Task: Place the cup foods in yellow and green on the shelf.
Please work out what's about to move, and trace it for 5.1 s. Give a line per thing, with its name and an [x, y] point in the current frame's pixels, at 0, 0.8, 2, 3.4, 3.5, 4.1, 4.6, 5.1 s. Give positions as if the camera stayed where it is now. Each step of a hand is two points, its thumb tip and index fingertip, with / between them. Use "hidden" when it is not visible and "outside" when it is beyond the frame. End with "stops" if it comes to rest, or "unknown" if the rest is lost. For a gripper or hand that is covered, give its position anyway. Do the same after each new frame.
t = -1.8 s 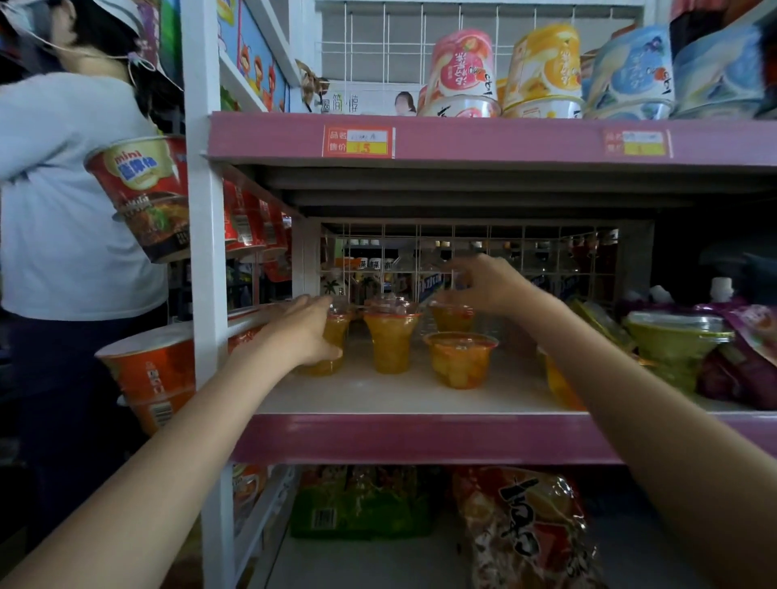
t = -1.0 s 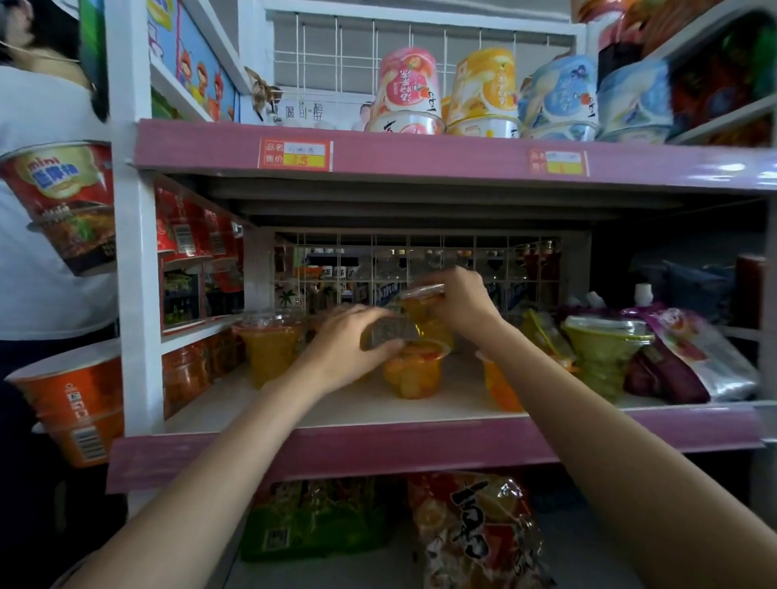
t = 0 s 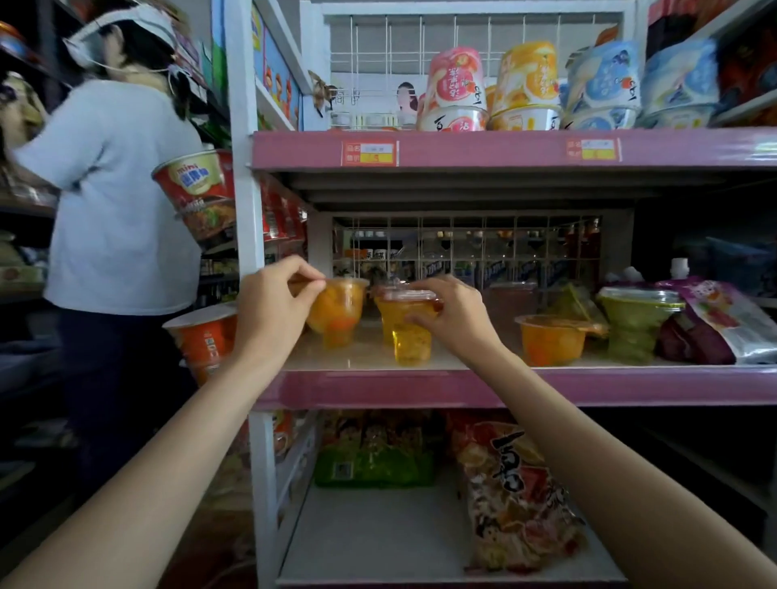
tall yellow jelly cup: [396, 307] [396, 307] [396, 307] [398, 323] [404, 319] [407, 316] [403, 316] [409, 311]
tall yellow jelly cup: [407, 323] [358, 330] [346, 328] [331, 319] stops
short orange jelly cup: [335, 307] [324, 271] [453, 330] [438, 330] [446, 326] [440, 316] stops
short orange jelly cup: [552, 339] [552, 339] [552, 339] [552, 339] [552, 339] [552, 339] [550, 339] [461, 324]
left hand: [322, 277]/[322, 275] [307, 241]/[306, 238] [354, 326]/[373, 287] [391, 313]/[414, 273] [396, 313]/[415, 269] [396, 317]/[416, 276] [395, 322]/[418, 275] [390, 317]/[415, 277]
right hand: [403, 315]/[408, 282] [374, 319]/[406, 248] [476, 334]/[462, 315] [456, 324]/[431, 312] [468, 320]/[446, 315] [458, 310]/[449, 305] [547, 354]/[521, 313] [450, 340]/[454, 310]

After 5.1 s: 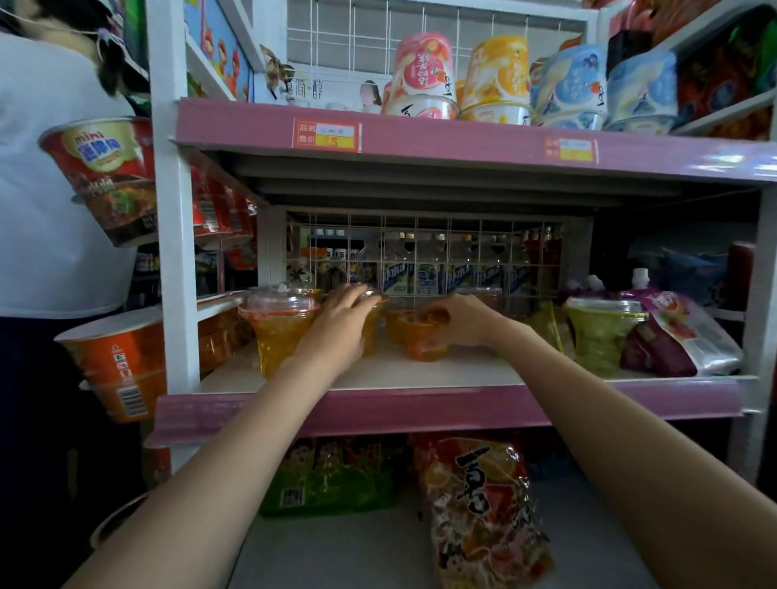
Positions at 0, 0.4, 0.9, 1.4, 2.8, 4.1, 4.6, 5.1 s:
short orange jelly cup: [398, 322] hidden hidden hidden hidden [413, 328] [420, 324] [441, 332]
short orange jelly cup: [426, 334] [416, 330] [422, 332] [422, 332] [417, 331] [501, 338] stops
green jelly cup: [549, 328] [549, 328] [525, 337] [492, 327] [369, 337] [345, 326] stops
pink jelly cup: [482, 300] [482, 300] [482, 300] [482, 300] [482, 300] [484, 301] [478, 283] [512, 271]
left hand: [349, 325]/[378, 281] [356, 325]/[379, 280] [370, 327]/[395, 292] [370, 327]/[391, 280] [385, 328]/[389, 297] [426, 338]/[438, 301] [411, 305]/[425, 302] [439, 304]/[458, 292]
right hand: [415, 350]/[418, 317] [411, 345]/[418, 311] [540, 342]/[519, 304] [499, 330]/[452, 282] [410, 351]/[410, 308] [469, 302]/[468, 272] [467, 271]/[460, 254] [492, 257]/[501, 222]

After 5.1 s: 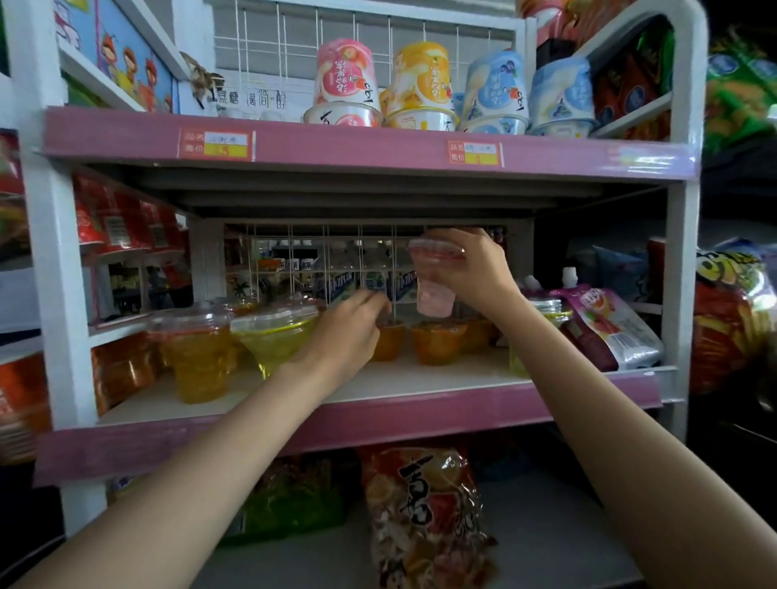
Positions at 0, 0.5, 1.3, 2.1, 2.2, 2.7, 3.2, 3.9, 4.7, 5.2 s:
short orange jelly cup: [386, 340] [386, 340] [386, 340] [386, 340] [386, 340] [402, 327] [407, 338] stops
green jelly cup: [277, 338] [277, 338] [292, 357] [285, 364] [285, 364] [285, 364] [285, 364] [285, 364] [285, 364] [291, 356]
green jelly cup: [538, 330] [538, 330] [538, 330] [538, 330] [538, 330] [538, 330] [538, 330] [538, 330] [538, 330] [486, 326]
pink jelly cup: [436, 277] [417, 323] [380, 343] [375, 333] [359, 330] [349, 336] [348, 341] [357, 321] stops
left hand: [367, 313]/[388, 300] [348, 308]/[366, 299] [340, 355]/[329, 301] [399, 319]/[384, 285] [384, 315]/[377, 273] [366, 325]/[356, 294] [353, 317]/[343, 281] [322, 302]/[314, 320] [343, 328]/[338, 313] [327, 347]/[323, 297]
right hand: [419, 263]/[427, 228] [404, 307]/[404, 272] [376, 336]/[368, 298] [420, 318]/[399, 291] [397, 329]/[378, 304] [388, 328]/[393, 306] [368, 343]/[351, 297] [352, 316]/[356, 288] [458, 296]/[457, 258] [477, 325]/[484, 283]

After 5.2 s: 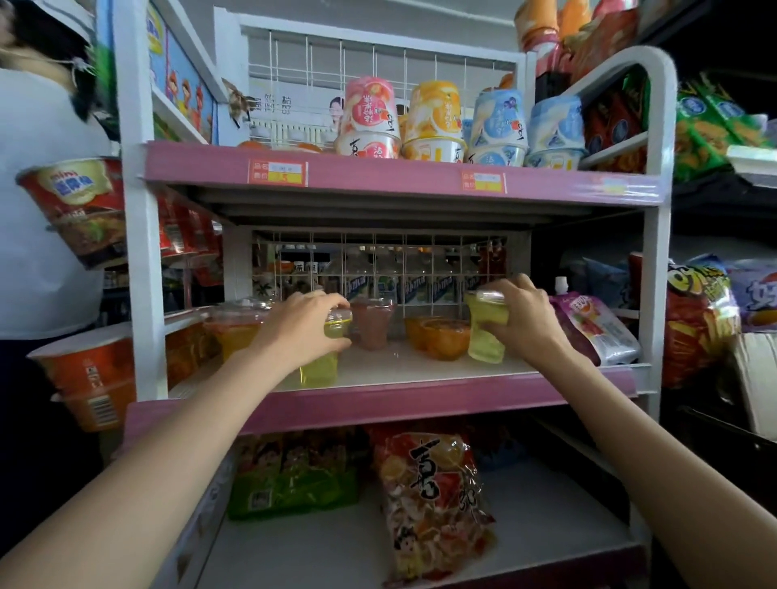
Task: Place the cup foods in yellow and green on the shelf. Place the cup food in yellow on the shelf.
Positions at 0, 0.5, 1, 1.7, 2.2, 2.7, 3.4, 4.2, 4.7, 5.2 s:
short orange jelly cup: [421, 332] [421, 332] [421, 332] [436, 332] [436, 333] [448, 336] [461, 334] [308, 59] [257, 125] [249, 147]
short orange jelly cup: [447, 339] [447, 339] [444, 339] [505, 345] [496, 344] [496, 337] [510, 319] [392, 25] [304, 138] [295, 132]
green jelly cup: [488, 325] [376, 331] [378, 317] stops
left hand: [355, 340]/[350, 298] [333, 338]/[346, 305] [370, 313]/[381, 275] [418, 330]/[446, 306] [423, 318]/[433, 315] [459, 345]/[459, 321] [464, 353]/[466, 329] [333, 52]/[304, 45] [270, 130]/[240, 99] [270, 149]/[231, 123]
right hand: [481, 325]/[487, 289] [371, 331]/[373, 298] [423, 334]/[425, 299] [496, 363]/[493, 320] [482, 358]/[484, 320] [490, 356]/[488, 309] [501, 342]/[504, 301] [383, 60]/[392, 43] [317, 144]/[279, 141] [294, 148]/[267, 142]

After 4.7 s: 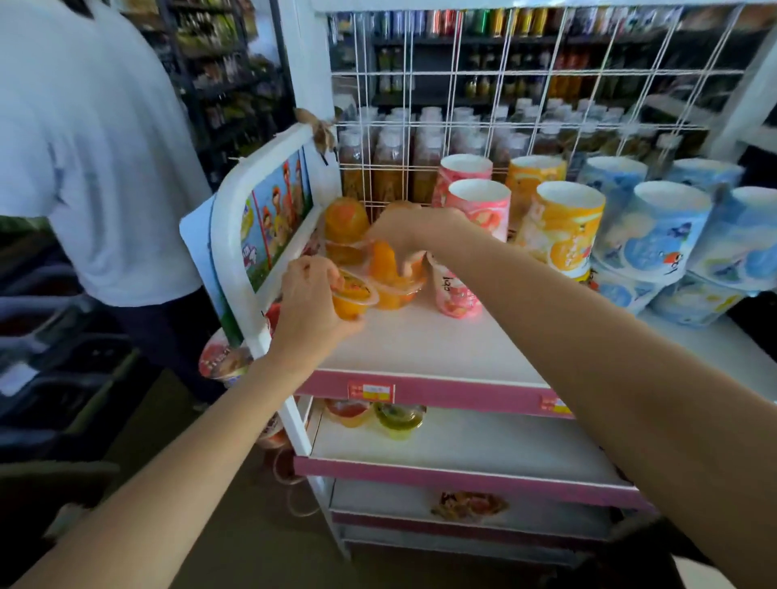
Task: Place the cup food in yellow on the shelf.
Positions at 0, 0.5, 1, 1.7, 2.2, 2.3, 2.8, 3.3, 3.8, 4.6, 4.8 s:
short orange jelly cup: [348, 295] [343, 310] [347, 300] [346, 275] [341, 280] stops
short orange jelly cup: [395, 267] [385, 266] [393, 257] [394, 250] [402, 249] stops
short orange jelly cup: [536, 373] [536, 373] [536, 373] [536, 373] [536, 373] [536, 373] [536, 373] [523, 405] [479, 416] [334, 251] [333, 250]
left hand: [361, 318]/[332, 278] [362, 325]/[326, 296] [373, 307]/[336, 301] [340, 303]/[331, 275] [417, 372]/[421, 359] [463, 437]/[474, 428] [496, 442]/[504, 418] [473, 437]/[479, 413] [452, 409]/[452, 399] [334, 303]/[322, 265] [340, 308]/[332, 269]
right hand: [407, 275]/[369, 241] [384, 283]/[358, 260] [408, 300]/[391, 278] [432, 297]/[401, 267] [500, 345]/[489, 311] [554, 399]/[547, 373] [528, 433]/[543, 397] [508, 423]/[533, 389] [451, 466]/[520, 379] [341, 261]/[329, 215] [362, 252]/[338, 219]

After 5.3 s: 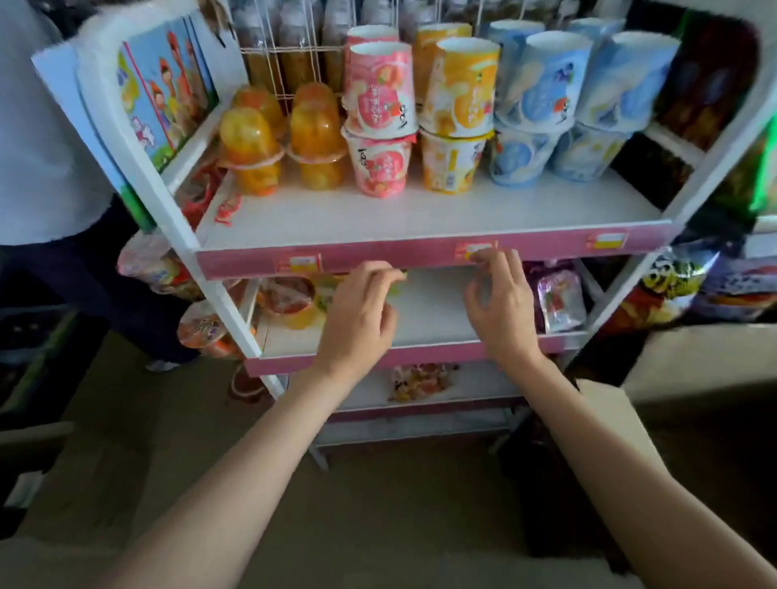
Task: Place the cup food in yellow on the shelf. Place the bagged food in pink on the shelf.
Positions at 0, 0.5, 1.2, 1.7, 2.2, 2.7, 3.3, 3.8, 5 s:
bunch of pink spouted pouches: [559, 299] [559, 299] [550, 295] [513, 299] [448, 262] [444, 242] [450, 252] [439, 264] [432, 273]
pink spouted pouch: [522, 267] [522, 267] [522, 267] [522, 267] [522, 267] [522, 267] [516, 275] [462, 272] [453, 288]
left hand: [383, 299]/[398, 277] [496, 313]/[492, 290] [542, 299]/[528, 278] [506, 294]/[490, 268] [443, 255]/[423, 236] [441, 256]/[422, 230] [447, 265]/[443, 230] [451, 286]/[439, 241] [436, 296]/[444, 278]
right hand: [474, 283]/[472, 259] [531, 318]/[568, 288] [530, 321]/[562, 280] [506, 315]/[537, 274] [442, 276]/[460, 241] [441, 253]/[446, 236] [497, 262]/[524, 229] [442, 266]/[469, 225] [479, 258]/[511, 237]

